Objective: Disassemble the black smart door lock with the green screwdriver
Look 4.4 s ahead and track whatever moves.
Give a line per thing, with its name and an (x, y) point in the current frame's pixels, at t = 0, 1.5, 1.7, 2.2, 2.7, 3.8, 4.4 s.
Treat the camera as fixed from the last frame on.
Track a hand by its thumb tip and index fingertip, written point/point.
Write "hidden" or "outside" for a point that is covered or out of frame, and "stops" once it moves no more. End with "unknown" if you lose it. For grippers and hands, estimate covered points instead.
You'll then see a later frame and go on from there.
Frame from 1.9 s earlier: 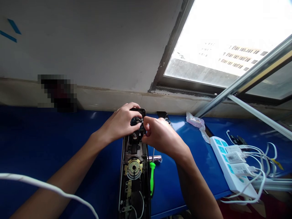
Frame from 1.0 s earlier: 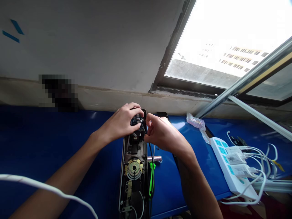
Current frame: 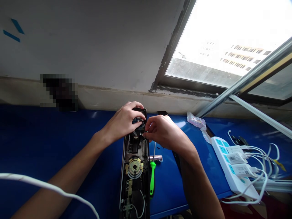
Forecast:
thin black cable: (148, 153) (147, 154) (148, 153) (148, 153) (147, 153) (146, 156) (147, 161)
left hand: (141, 121)/(145, 121) (140, 121)/(143, 120) (140, 121)/(143, 119) (141, 121)/(144, 120) (142, 121)/(144, 120) (143, 122)/(145, 121) (142, 136)/(145, 141)
right hand: (147, 135)/(148, 135) (146, 134)/(147, 135) (146, 132)/(149, 130) (148, 128)/(149, 129) (148, 127)/(149, 128) (148, 142)/(147, 134) (147, 147)/(149, 138)

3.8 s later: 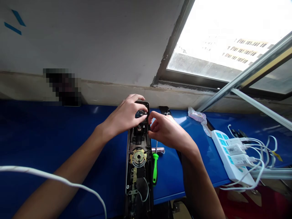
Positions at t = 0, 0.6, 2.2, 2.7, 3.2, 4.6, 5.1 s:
green and black screwdriver: (156, 161) (156, 161) (156, 161) (156, 161) (156, 161) (171, 140) (178, 110)
thin black cable: (149, 146) (150, 151) (152, 178) (153, 163) (149, 150) hidden hidden
left hand: (145, 115)/(147, 114) (144, 128)/(148, 133) unknown
right hand: (151, 134)/(149, 126) (150, 138)/(151, 130) (154, 200)/(159, 189) (159, 179)/(163, 172) (149, 135)/(146, 127) (171, 146)/(173, 143) (181, 108)/(183, 105)

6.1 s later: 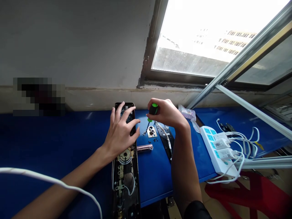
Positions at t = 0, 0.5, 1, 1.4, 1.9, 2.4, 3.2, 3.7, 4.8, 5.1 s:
green and black screwdriver: (151, 116) (154, 115) (152, 104) (149, 105) (157, 100) (148, 96) (118, 104) (115, 107) (110, 113) (108, 110)
left hand: (138, 127)/(140, 123) (134, 125)/(140, 123) (129, 137)/(132, 134) (127, 134)/(129, 128) (128, 127)/(128, 120) (126, 124)/(128, 115) (112, 122)/(112, 122) (113, 124)/(113, 123) (113, 127)/(110, 119) (113, 129)/(110, 119)
right hand: (150, 115)/(151, 112) (149, 109)/(150, 101) (148, 93)/(157, 83) (146, 92)/(156, 84) (155, 84)/(167, 84) (144, 92)/(161, 69) (113, 108)/(110, 81) (109, 110)/(102, 86) (108, 109)/(98, 93) (113, 106)/(97, 88)

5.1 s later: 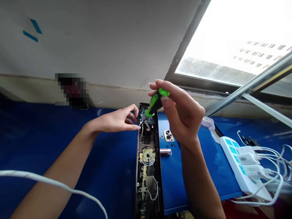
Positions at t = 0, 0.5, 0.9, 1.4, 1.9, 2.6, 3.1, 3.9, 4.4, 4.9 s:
green and black screwdriver: (152, 108) (153, 109) (157, 111) (156, 110) (156, 111) (153, 110) (153, 113) (182, 113) (188, 117) (185, 118)
left hand: (140, 128)/(136, 118) (141, 127)/(137, 118) (141, 127)/(137, 120) (141, 128)/(139, 119) (141, 128)/(140, 120) (141, 131)/(141, 121) (143, 134)/(143, 122) (141, 143)/(144, 126) stops
right hand: (163, 103)/(158, 85) (160, 106)/(158, 88) (163, 106)/(162, 89) (160, 107)/(161, 90) (157, 108)/(157, 92) (161, 107)/(159, 86) (153, 112)/(152, 94) (180, 103)/(187, 86) (183, 109)/(191, 91) (179, 111)/(179, 92)

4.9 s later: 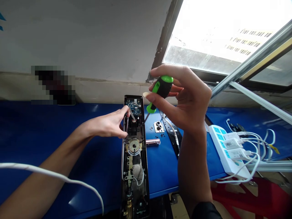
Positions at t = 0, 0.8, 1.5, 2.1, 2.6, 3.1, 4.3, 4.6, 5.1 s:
green and black screwdriver: (155, 103) (166, 111) (159, 110) (158, 112) (158, 112) (159, 111) (168, 102) (170, 98) (169, 97)
left hand: (125, 134)/(129, 120) (145, 121)/(144, 118) (150, 128)/(151, 125) (150, 127)/(151, 124) (149, 128)/(150, 124) (150, 128)/(150, 124) (142, 121)/(146, 118) (144, 128)/(147, 123) (146, 128)/(145, 129)
right hand: (149, 96)/(146, 75) (159, 107)/(160, 96) (155, 107)/(156, 102) (153, 108)/(154, 104) (153, 109)/(155, 104) (154, 108)/(155, 104) (166, 91)/(165, 85) (174, 79)/(178, 76) (174, 77)/(180, 73)

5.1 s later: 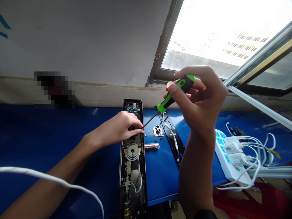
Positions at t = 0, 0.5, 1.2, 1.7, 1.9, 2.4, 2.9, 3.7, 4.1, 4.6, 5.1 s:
green and black screwdriver: (166, 103) (164, 105) (167, 103) (168, 103) (167, 104) (158, 105) (147, 111) (143, 113) (146, 113) stops
left hand: (145, 133)/(144, 134) (144, 134)/(142, 136) (142, 132)/(141, 132) (142, 133)/(142, 131) (142, 132)/(142, 131) (143, 131)/(143, 127) (134, 124)/(136, 122) (134, 129)/(136, 104) (134, 130)/(135, 104) (138, 131)/(136, 104) (137, 131)/(135, 103)
right hand: (171, 85)/(176, 81) (161, 91)/(170, 79) (167, 81)/(179, 79) (174, 80)/(184, 78) (175, 80)/(182, 77) (154, 103)/(164, 80) (147, 113)/(145, 97) (151, 106)/(141, 91) (152, 108)/(147, 95) (156, 106)/(146, 90) (157, 103)/(145, 89)

